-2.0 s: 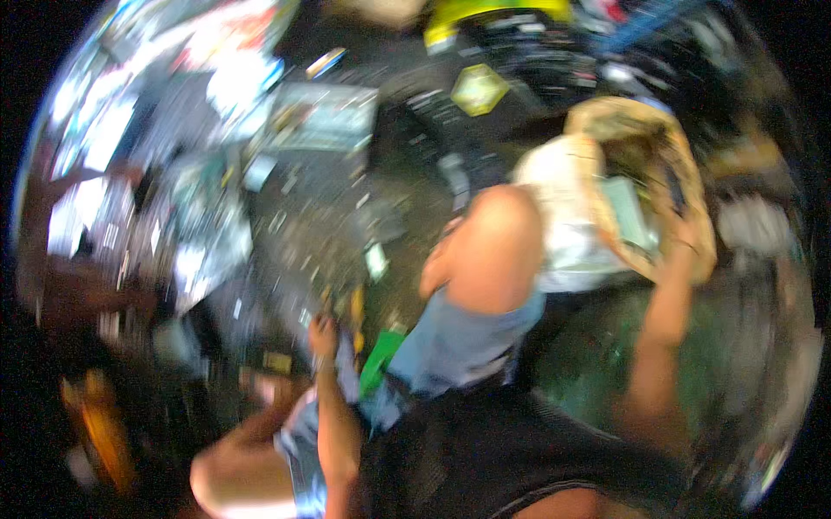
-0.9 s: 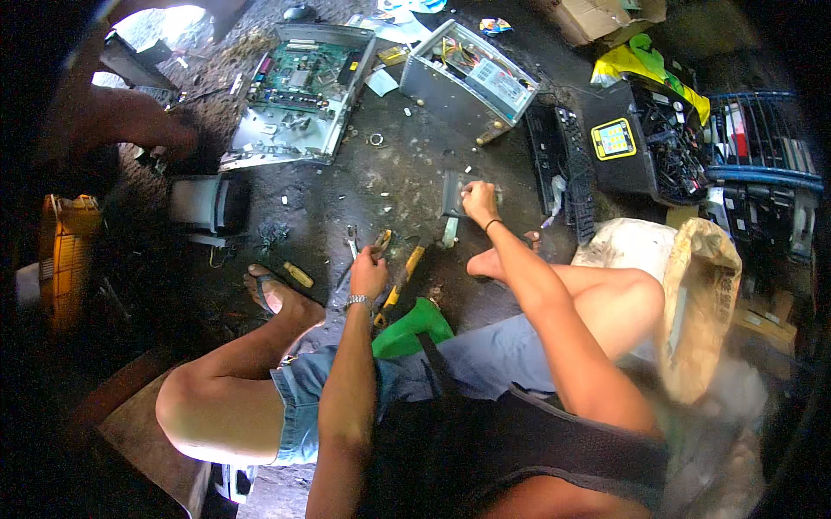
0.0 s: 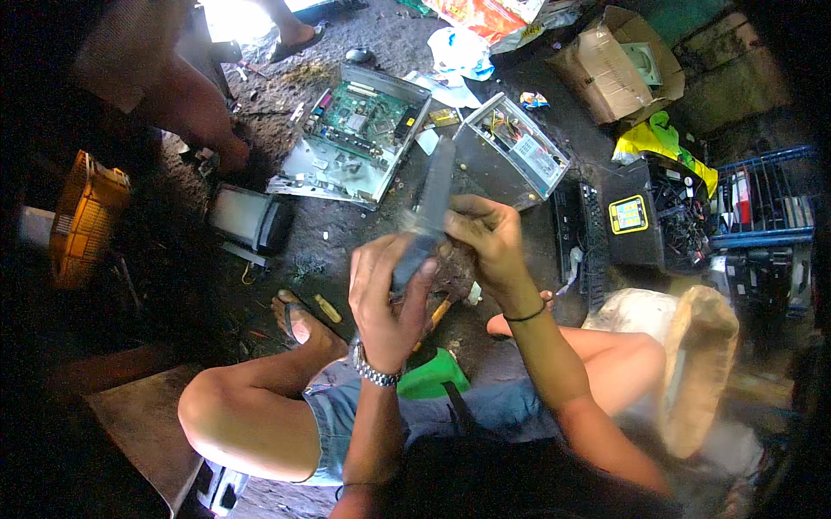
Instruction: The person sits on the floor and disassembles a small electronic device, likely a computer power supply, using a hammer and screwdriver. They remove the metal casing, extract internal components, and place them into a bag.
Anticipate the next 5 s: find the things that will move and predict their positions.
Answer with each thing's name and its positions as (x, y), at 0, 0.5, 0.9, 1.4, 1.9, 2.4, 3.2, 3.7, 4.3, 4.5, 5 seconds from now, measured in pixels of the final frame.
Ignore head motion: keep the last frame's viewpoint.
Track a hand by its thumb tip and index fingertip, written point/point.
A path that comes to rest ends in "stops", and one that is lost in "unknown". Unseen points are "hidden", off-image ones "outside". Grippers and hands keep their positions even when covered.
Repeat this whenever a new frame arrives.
square gray metal cover: (427, 214) (421, 233) (433, 200) (437, 230) (429, 229) (431, 231) (435, 231) (434, 232) (437, 233) (425, 223) (426, 224)
yellow-handled claw hammer: (438, 315) (438, 315) (438, 315) (428, 318) (413, 296) (438, 241) (468, 159) (491, 134) (510, 149) (434, 253) (422, 253)
left hand: (422, 267)/(409, 237) (377, 270)/(396, 239) (407, 259)/(400, 245) (409, 344)/(407, 333) (407, 324)/(395, 318) (426, 273)/(415, 262) (421, 188)/(410, 177) (453, 195)/(436, 179) (446, 164)/(416, 132) (404, 258)/(387, 232) (387, 260)/(376, 249)
right hand: (448, 215)/(435, 211) (489, 243)/(486, 221) (458, 201)/(458, 198) (446, 241)/(471, 212) (430, 260)/(454, 218) (428, 259)/(456, 217) (432, 260)/(461, 221) (429, 263)/(458, 224) (427, 258)/(458, 220) (424, 255)/(456, 217) (417, 257)/(450, 218)

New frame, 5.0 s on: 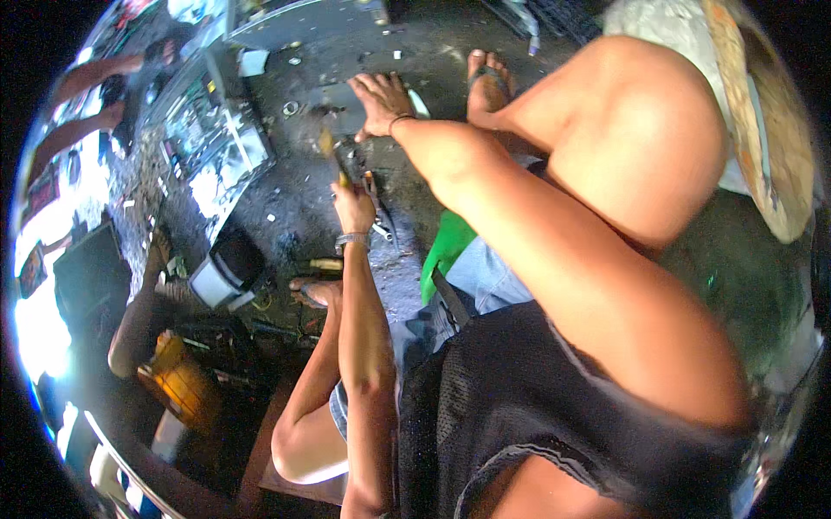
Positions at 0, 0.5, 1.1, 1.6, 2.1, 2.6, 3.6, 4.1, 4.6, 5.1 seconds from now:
square gray metal cover: (344, 108) (342, 108) (363, 109) (353, 113) (363, 105) (356, 113) (364, 108) stops
yellow-handled claw hammer: (335, 158) (345, 149) (351, 128) (341, 138) (351, 140) (334, 153) (344, 126) (305, 143) (263, 185) (293, 155)
left hand: (329, 180)/(313, 181) (334, 171)/(319, 165) (369, 164)/(347, 164) (366, 166)/(345, 169) (369, 174)/(353, 178) (363, 181)/(353, 181) (374, 158)/(364, 166) (340, 165)/(346, 177) (298, 182)/(309, 191) (339, 168)/(342, 177)
right hand: (363, 143)/(357, 82) (365, 135)/(361, 77) (372, 139)/(368, 81) (372, 142)/(366, 84) (375, 134)/(371, 77) (377, 140)/(369, 82) (386, 134)/(377, 76) (385, 124)/(373, 70) (387, 124)/(374, 69) (393, 123)/(378, 70)

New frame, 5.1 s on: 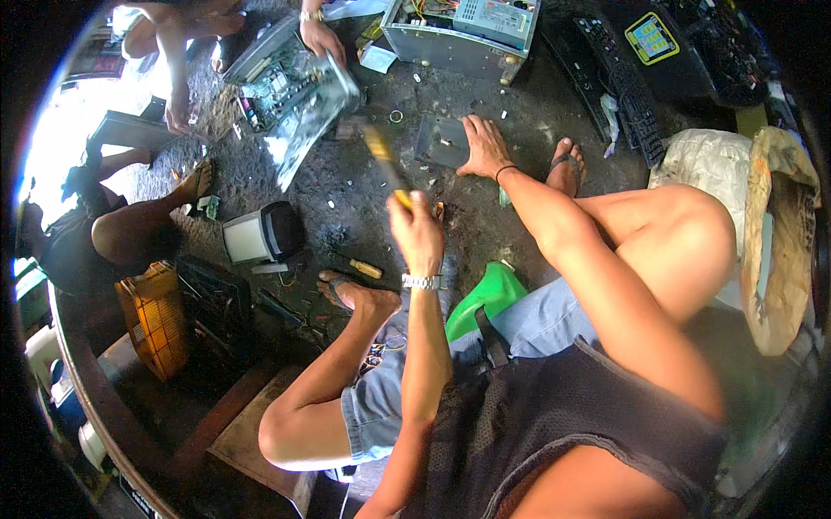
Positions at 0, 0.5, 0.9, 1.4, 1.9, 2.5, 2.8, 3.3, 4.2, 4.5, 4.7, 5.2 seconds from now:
square gray metal cover: (444, 141) (463, 145) (475, 147) (472, 148) (465, 140) (433, 150) (432, 168) (813, 260) hidden hidden hidden hidden
yellow-handled claw hammer: (386, 162) (386, 172) (458, 187) (469, 195) (386, 222) (418, 266) stops
left hand: (418, 191)/(416, 201) (416, 197)/(412, 204) (457, 210)/(446, 209) (473, 216)/(460, 206) (408, 237)/(398, 236) (419, 192)/(411, 174) (390, 207)/(397, 188) (345, 214)/(347, 201) (420, 216)/(414, 195) (415, 216)/(406, 191) (424, 218)/(416, 199) (408, 141)/(390, 123)
right hand: (462, 168)/(467, 116) (474, 170)/(474, 118) (474, 174)/(475, 119) (477, 172)/(479, 116) (453, 144)/(454, 109) (468, 104)/(410, 117) (467, 152)/(476, 143) (809, 277)/(804, 259) (597, 221)/(592, 177) (578, 216)/(574, 159) (571, 218)/(567, 172) (584, 216)/(581, 173)

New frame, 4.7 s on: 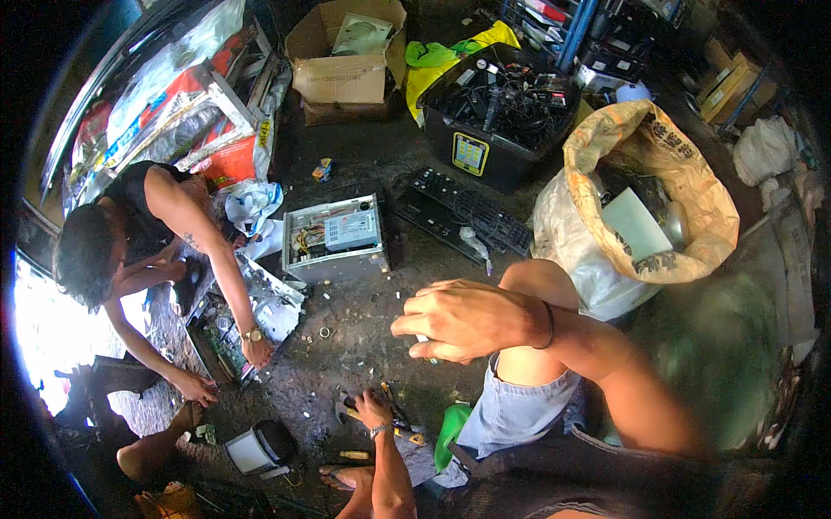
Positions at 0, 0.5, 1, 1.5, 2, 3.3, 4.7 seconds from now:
small computer case with white front: (335, 240) (335, 240) (335, 240) (335, 240) (335, 240) (335, 240) (372, 349)
left hand: (380, 401)/(367, 389) (330, 352)/(313, 344) unknown
right hand: (418, 356)/(404, 331) (427, 349)/(415, 325) (445, 356)/(426, 333) (452, 354)/(428, 320) (454, 349)/(438, 323) (436, 318)/(410, 295) (410, 374)/(404, 363)

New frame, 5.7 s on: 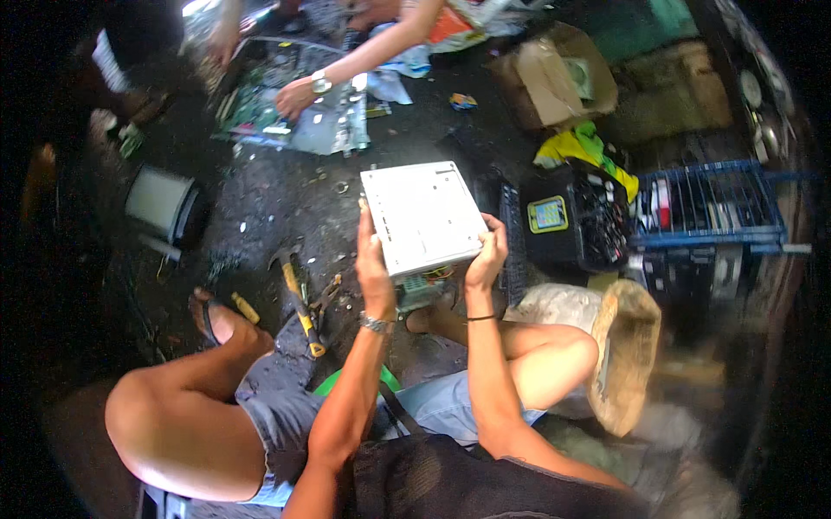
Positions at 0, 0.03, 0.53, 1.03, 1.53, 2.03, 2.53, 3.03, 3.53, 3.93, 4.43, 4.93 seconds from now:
small computer case with white front: (423, 223) (424, 223) (411, 239) (408, 236) (411, 236) (414, 237) (403, 235) (357, 225) (357, 227) (353, 228) (349, 231) (339, 231)
left hand: (374, 238)/(365, 210) (374, 236)/(369, 203) (361, 252)/(361, 217) (354, 248)/(356, 221) (354, 261)/(358, 250) (359, 266)/(363, 260) (356, 257)/(348, 231) (298, 249)/(297, 231) (294, 248)/(292, 229) (301, 245)/(291, 229) (321, 250)/(303, 215) (324, 260)/(295, 219)
right hand: (479, 230)/(475, 217) (484, 238)/(480, 220) (444, 270)/(459, 255) (442, 268)/(456, 254) (453, 265)/(455, 257) (467, 262)/(458, 256) (453, 247)/(436, 243) (400, 241)/(381, 236) (397, 243)/(379, 233) (392, 244)/(375, 233) (342, 260)/(330, 235) (368, 245)/(364, 233)

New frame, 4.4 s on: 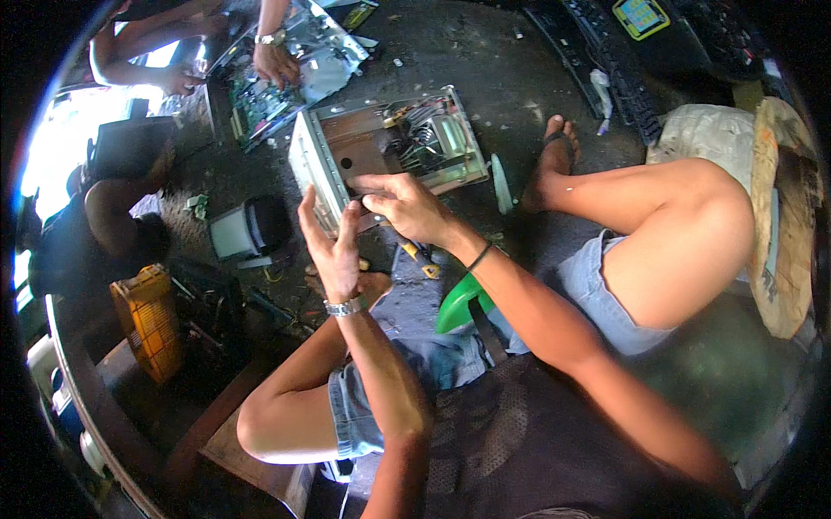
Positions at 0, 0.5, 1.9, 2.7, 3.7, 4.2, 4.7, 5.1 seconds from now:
small computer case with white front: (386, 156) (382, 158) (471, 125) (465, 136) (504, 105) (451, 145) (425, 164) (427, 159)
left hand: (348, 204)/(315, 185) (363, 207)/(315, 191) (451, 196)/(430, 181) (439, 196)/(435, 189) (491, 162)/(477, 165) (400, 176)/(374, 185) (372, 184)/(385, 170) (374, 183)/(380, 170)
right hand: (370, 203)/(352, 183) (408, 159)/(401, 149) (489, 137)/(477, 90) (467, 148)/(465, 99) (552, 52)/(548, 37) (461, 149)/(461, 102) (415, 222)/(404, 187) (416, 221)/(400, 186)

